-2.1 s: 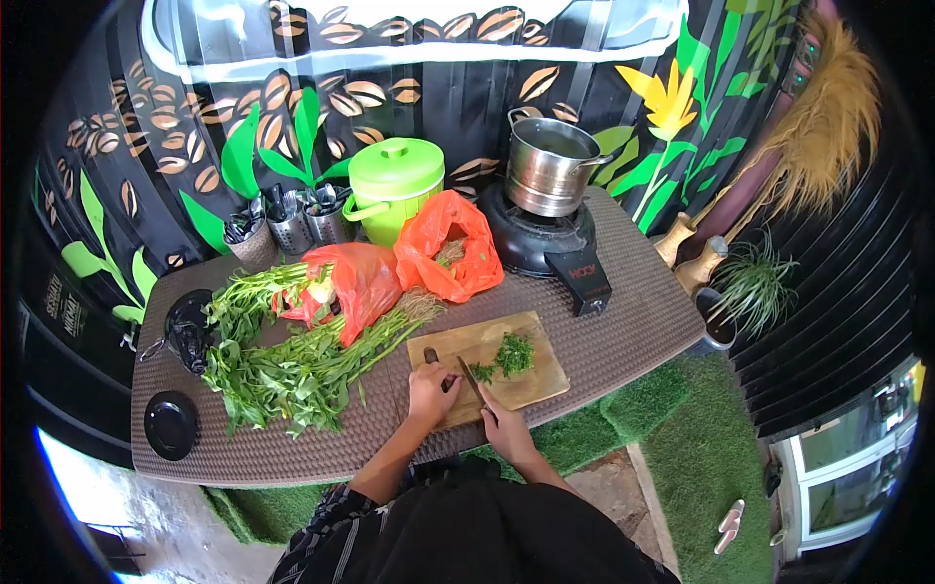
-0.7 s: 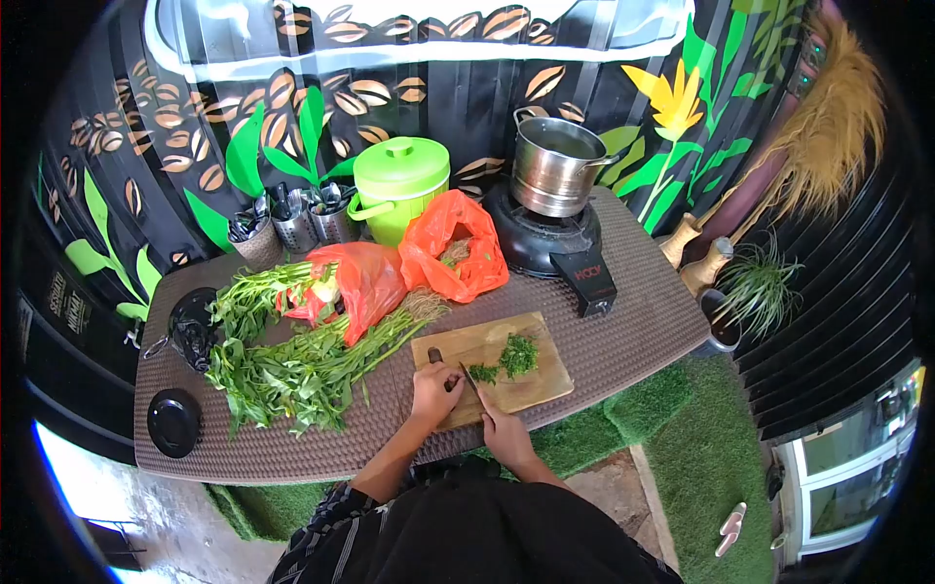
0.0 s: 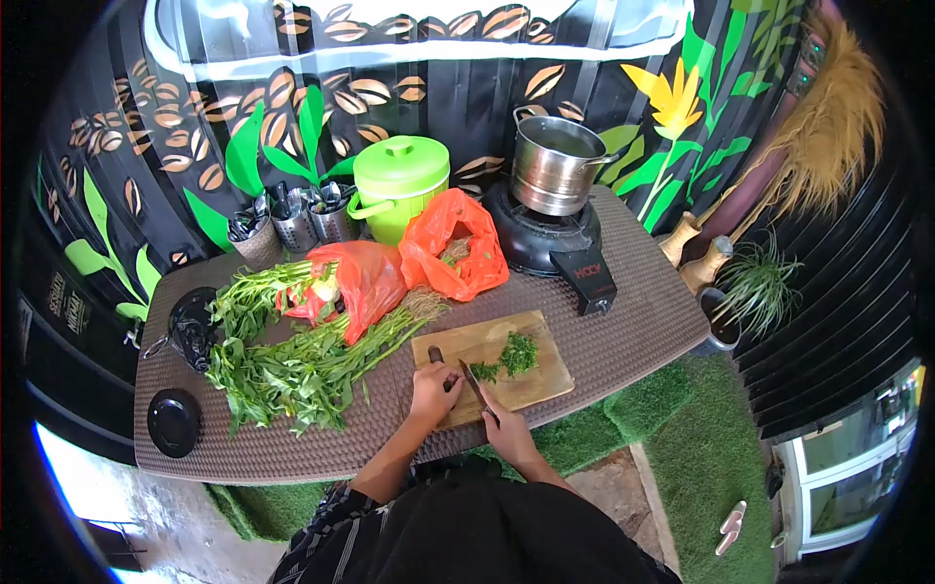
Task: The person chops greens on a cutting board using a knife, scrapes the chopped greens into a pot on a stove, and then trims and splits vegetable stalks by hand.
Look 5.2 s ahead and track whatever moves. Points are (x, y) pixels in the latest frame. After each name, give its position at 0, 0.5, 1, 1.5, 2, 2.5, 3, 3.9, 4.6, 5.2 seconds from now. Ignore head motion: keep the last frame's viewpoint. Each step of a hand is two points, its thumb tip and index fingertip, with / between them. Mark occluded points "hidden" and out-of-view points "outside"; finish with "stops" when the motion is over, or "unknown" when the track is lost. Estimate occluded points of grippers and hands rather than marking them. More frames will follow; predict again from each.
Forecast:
kitchen knife: (476, 387) (474, 385) (476, 388) (474, 388) (490, 384) (498, 386) (500, 389) (476, 395) (534, 370) (533, 372)
left hand: (460, 379)/(457, 376) (460, 381)/(457, 377) (460, 380)/(457, 375) (460, 381)/(453, 380) (460, 380)/(461, 374) (472, 396)/(486, 365) (475, 406)/(494, 378) (458, 392)/(463, 352) (465, 383)/(470, 365) (498, 367)/(497, 356)
right hand: (485, 413)/(484, 383) (484, 413)/(483, 386) (484, 414)/(483, 385) (484, 417)/(481, 389) (496, 408)/(497, 382) (502, 410)/(507, 382) (511, 418)/(501, 396) (491, 418)/(487, 396) (538, 394)/(546, 371) (539, 397)/(544, 376)

